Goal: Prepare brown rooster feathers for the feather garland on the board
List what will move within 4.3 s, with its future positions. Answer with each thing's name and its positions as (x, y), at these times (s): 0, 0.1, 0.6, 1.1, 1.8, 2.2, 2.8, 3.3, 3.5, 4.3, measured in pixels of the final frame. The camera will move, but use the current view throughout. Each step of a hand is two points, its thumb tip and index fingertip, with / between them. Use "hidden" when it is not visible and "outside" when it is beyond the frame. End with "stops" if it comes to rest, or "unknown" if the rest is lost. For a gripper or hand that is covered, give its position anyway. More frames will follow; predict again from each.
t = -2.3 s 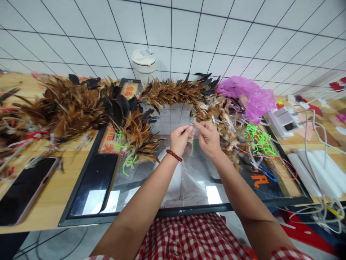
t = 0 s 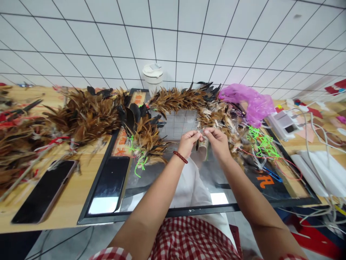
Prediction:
right hand: (205, 132)/(204, 132) (205, 132)/(204, 135) (205, 133)/(203, 136) (204, 133)/(203, 135) (211, 123)/(208, 123) (211, 137)/(204, 139) (207, 135)/(203, 132) (207, 134)/(206, 136) (221, 126)/(219, 127) (218, 124)/(219, 126)

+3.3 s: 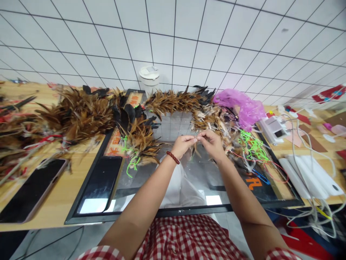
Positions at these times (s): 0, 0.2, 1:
left hand: (199, 140)/(198, 140) (194, 135)/(194, 136) (193, 134)/(192, 136)
right hand: (199, 137)/(198, 138) (213, 129)/(211, 130) (211, 127)/(212, 129)

